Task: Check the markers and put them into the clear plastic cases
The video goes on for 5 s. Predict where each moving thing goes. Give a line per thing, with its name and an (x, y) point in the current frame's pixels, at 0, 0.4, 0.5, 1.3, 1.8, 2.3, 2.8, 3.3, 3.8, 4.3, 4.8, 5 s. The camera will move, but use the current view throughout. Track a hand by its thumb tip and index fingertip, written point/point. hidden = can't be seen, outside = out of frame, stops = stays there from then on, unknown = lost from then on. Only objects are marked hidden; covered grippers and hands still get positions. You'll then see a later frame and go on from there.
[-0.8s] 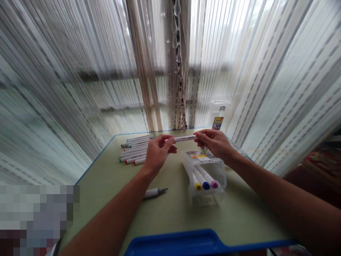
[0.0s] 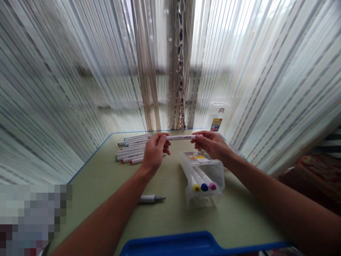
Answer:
white marker with pink ends: (181, 137) (180, 137) (182, 133) (201, 138) (185, 137) (185, 138) (183, 135) (183, 134) (183, 135) (184, 137) stops
left hand: (168, 133)/(169, 136) (174, 136)/(172, 131) (175, 137)/(173, 129) (184, 144)/(185, 140) (177, 140)/(176, 139) (175, 138)/(175, 137) (168, 136)/(172, 135) (165, 134)/(170, 133) (170, 136)/(172, 134) (175, 138)/(174, 138) (176, 137)/(174, 138) (179, 140)/(175, 140)
right hand: (195, 136)/(193, 136) (189, 144)/(187, 144) (191, 142)/(189, 142) (192, 140)/(190, 139) (195, 138)/(193, 136) (195, 136)/(194, 136) (198, 133)/(195, 132) (202, 129)/(195, 129) (200, 131)/(196, 131) (196, 135)/(195, 135) (196, 135)/(194, 133) (194, 138)/(194, 137)

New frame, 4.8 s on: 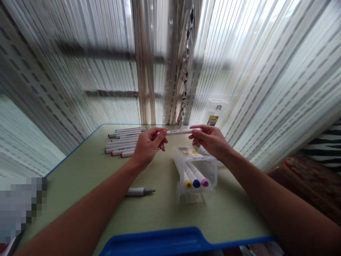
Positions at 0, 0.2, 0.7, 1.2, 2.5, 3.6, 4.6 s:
left hand: (171, 131)/(169, 133) (174, 135)/(170, 135) (166, 129)/(167, 130) (170, 134)/(169, 134) (167, 131)/(168, 133) (163, 128)/(166, 130) (174, 138)/(169, 138)

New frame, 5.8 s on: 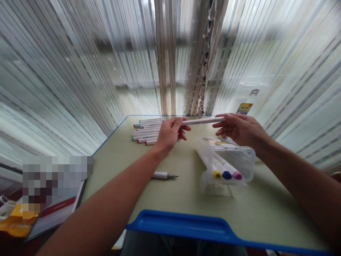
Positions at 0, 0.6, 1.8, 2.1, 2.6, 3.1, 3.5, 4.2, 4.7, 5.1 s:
white marker with pink ends: (201, 121) (202, 124) (203, 122) (201, 121) (201, 120) (202, 121) (203, 122) (202, 121) (202, 123) (209, 128)
left hand: (183, 118)/(187, 121) (195, 124)/(190, 126) (193, 121)/(191, 123) (187, 119)/(189, 120) (182, 119)/(187, 120) (185, 119)/(188, 120) (195, 126)/(190, 123) (193, 126)/(190, 121) (205, 127)/(200, 121) (214, 136)/(212, 125)
right hand: (222, 117)/(216, 118) (217, 121)/(215, 123) (219, 119)/(217, 119) (221, 117)/(217, 117) (223, 116)/(217, 116) (223, 116)/(217, 117) (217, 124)/(215, 120) (217, 124)/(216, 119) (210, 131)/(209, 126) (210, 132)/(208, 127)

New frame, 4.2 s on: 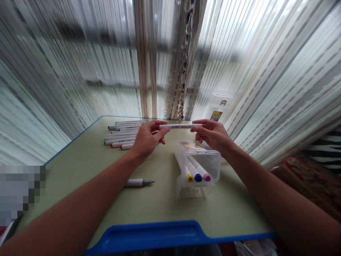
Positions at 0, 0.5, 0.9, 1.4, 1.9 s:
white marker with pink ends: (180, 126) (180, 128) (185, 132) (185, 130) (187, 135)
left hand: (171, 130)/(169, 125) (181, 132)/(177, 125) (188, 140)/(188, 130) (187, 135)/(188, 124) (190, 140)/(192, 131)
right hand: (193, 129)/(192, 124) (187, 135)/(186, 130) (187, 136)/(185, 131) (186, 135)/(190, 133) (187, 134)/(188, 130)

